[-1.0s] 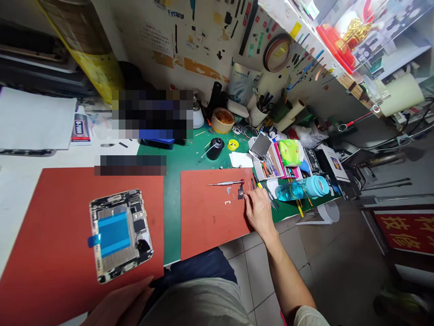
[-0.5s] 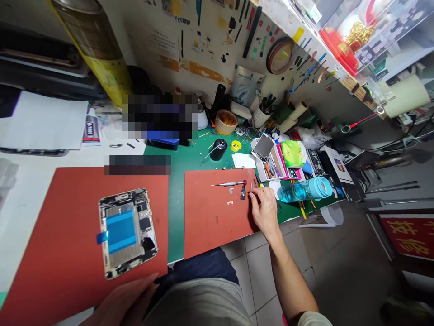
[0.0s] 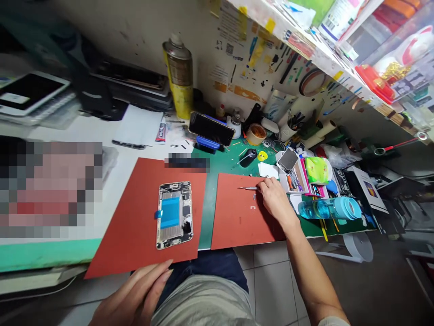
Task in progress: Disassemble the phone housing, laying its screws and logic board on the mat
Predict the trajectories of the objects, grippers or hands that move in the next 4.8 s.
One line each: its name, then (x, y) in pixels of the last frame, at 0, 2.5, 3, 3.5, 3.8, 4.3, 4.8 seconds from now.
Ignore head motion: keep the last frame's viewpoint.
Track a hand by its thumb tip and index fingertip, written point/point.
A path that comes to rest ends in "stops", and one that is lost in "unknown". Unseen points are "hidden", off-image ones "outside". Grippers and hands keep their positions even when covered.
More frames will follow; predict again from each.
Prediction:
opened phone housing with blue tape: (174, 215) (167, 288) (165, 291) (162, 294) (161, 309) (156, 316) (149, 305)
silver screwdriver with red cap: (250, 188) (213, 200) stops
thin metal pry tool: hidden (286, 212) (286, 212) (287, 215) (295, 239) hidden hidden
left hand: (156, 282)/(170, 271) (174, 245)/(198, 224) unknown
right hand: (263, 189)/(256, 192) (252, 215)/(246, 220) (291, 219)/(287, 222) (294, 222)/(287, 224) (287, 236)/(288, 237) (221, 254)/(224, 250) (224, 269)/(219, 274)

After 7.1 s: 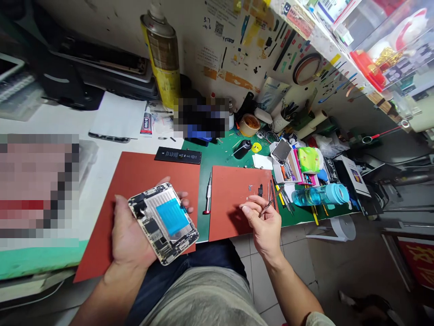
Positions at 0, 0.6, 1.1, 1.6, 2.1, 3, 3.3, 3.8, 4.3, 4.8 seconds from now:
thin metal pry tool: (267, 206) (277, 184) (258, 174) (272, 176) (216, 234) (210, 225) (207, 225) (251, 198) (260, 176) (259, 196)
left hand: (118, 195)/(169, 179) (117, 196)/(169, 179) (115, 193)/(168, 179) (115, 193)/(166, 179) (119, 195)/(169, 179) (128, 195)/(170, 178) stops
right hand: (245, 207)/(250, 198) (260, 187)/(260, 187) (257, 177)/(259, 182) (267, 181)/(270, 195) (205, 244)/(200, 244) (200, 234)/(195, 253) (198, 235)/(199, 252) (243, 203)/(242, 207) (259, 179)/(257, 181) (260, 194)/(260, 200)

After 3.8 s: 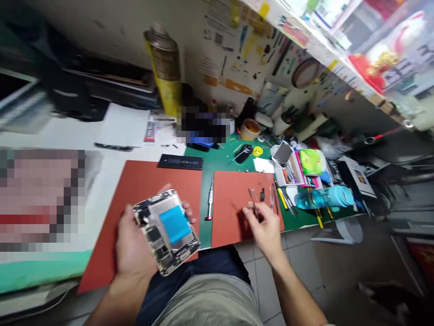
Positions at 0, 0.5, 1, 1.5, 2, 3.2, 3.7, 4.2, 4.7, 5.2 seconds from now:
opened phone housing with blue tape: (167, 232) (169, 230) (168, 230) (168, 229) (168, 229) (184, 242) (183, 242) (183, 241) (182, 240) (180, 239)
thin metal pry tool: (254, 203) (263, 180) (262, 201) (254, 204) (252, 204) (201, 243) (188, 239) (186, 238) stops
left hand: (135, 204)/(171, 187) (138, 202)/(173, 187) (136, 203)/(171, 187) (133, 203)/(172, 186) (131, 204)/(171, 187) (155, 213)/(180, 196) (154, 209)/(183, 203) stops
right hand: (247, 208)/(246, 212) (262, 183)/(260, 185) (264, 199)/(263, 204) (259, 208)/(255, 214) (253, 208)/(249, 214) (213, 262)/(209, 258) (202, 253)/(195, 252) (201, 250)/(193, 247) (195, 249)/(190, 247) (192, 248)/(189, 242)

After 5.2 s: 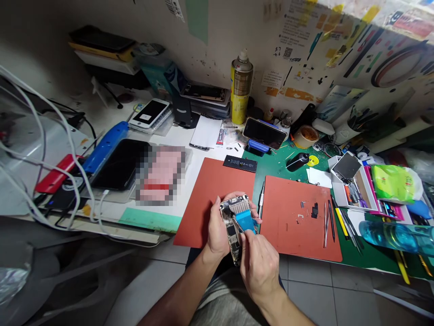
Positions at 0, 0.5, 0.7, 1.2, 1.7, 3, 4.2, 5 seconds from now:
opened phone housing with blue tape: (237, 227) (238, 225) (239, 223) (240, 222) (238, 223) (235, 222) (237, 226) (231, 289)
thin metal pry tool: (239, 226) (237, 228) (236, 230) (233, 229) (234, 225) (238, 221) (244, 228) (299, 230)
left hand: (223, 194)/(242, 196) (219, 195)/(239, 196) (220, 198)/(238, 197) (218, 200)/(232, 196) (215, 202)/(232, 197) (214, 198)/(233, 197) (213, 199)/(233, 197) (215, 231)/(240, 238)
right hand: (245, 239)/(242, 233) (242, 240)/(240, 235) (240, 243)/(238, 238) (235, 244)/(234, 230) (240, 239)/(236, 240) (244, 236)/(240, 236) (253, 246)/(246, 240) (284, 231)/(277, 236)

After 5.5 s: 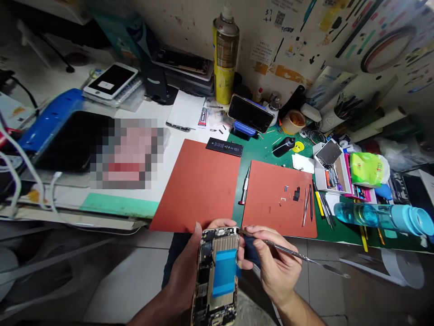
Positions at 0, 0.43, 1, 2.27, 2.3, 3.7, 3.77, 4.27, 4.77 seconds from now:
opened phone housing with blue tape: (217, 276) (220, 276) (223, 277) (224, 283) (224, 283) (228, 279) (229, 280) (227, 278) (224, 280)
thin metal pry tool: (293, 254) (289, 254) (283, 261) (284, 216) (285, 216) (300, 231) (299, 228) (295, 225) (266, 231)
left hand: (205, 222)/(234, 229) (209, 220)/(236, 227) (208, 223)/(233, 227) (213, 226)/(245, 240) (213, 226)/(245, 241) (218, 225)/(239, 229) (219, 224)/(240, 229) (220, 220)/(243, 228) (218, 218)/(242, 222)
right hand: (257, 238)/(252, 237) (254, 239)/(251, 237) (250, 238)/(246, 235) (254, 225)/(253, 233) (254, 225)/(253, 234) (259, 231)/(254, 235) (259, 229)/(254, 236) (265, 230)/(260, 232) (250, 233)/(249, 240)

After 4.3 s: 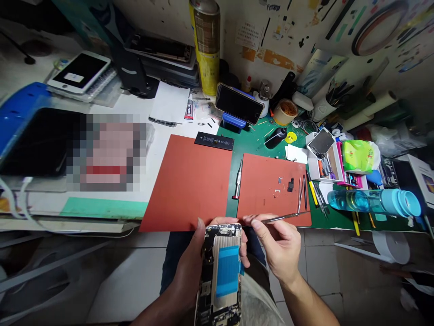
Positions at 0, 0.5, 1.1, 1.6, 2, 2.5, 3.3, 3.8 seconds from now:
opened phone housing with blue tape: (220, 273) (219, 275) (214, 239) (214, 252) (213, 266) (216, 286) (217, 294) (213, 274)
thin metal pry tool: (279, 218) (251, 226) (373, 235) (326, 194) (319, 209) stops
left hand: (211, 217)/(236, 223) (210, 215)/(236, 217) (204, 207)/(222, 206) unknown
right hand: (258, 223)/(253, 226) (244, 227)/(242, 234) (298, 221)/(287, 220) (317, 208)/(310, 201) (304, 208)/(300, 205) (229, 243)/(205, 246) (222, 266)/(220, 266) (244, 206)/(246, 199)

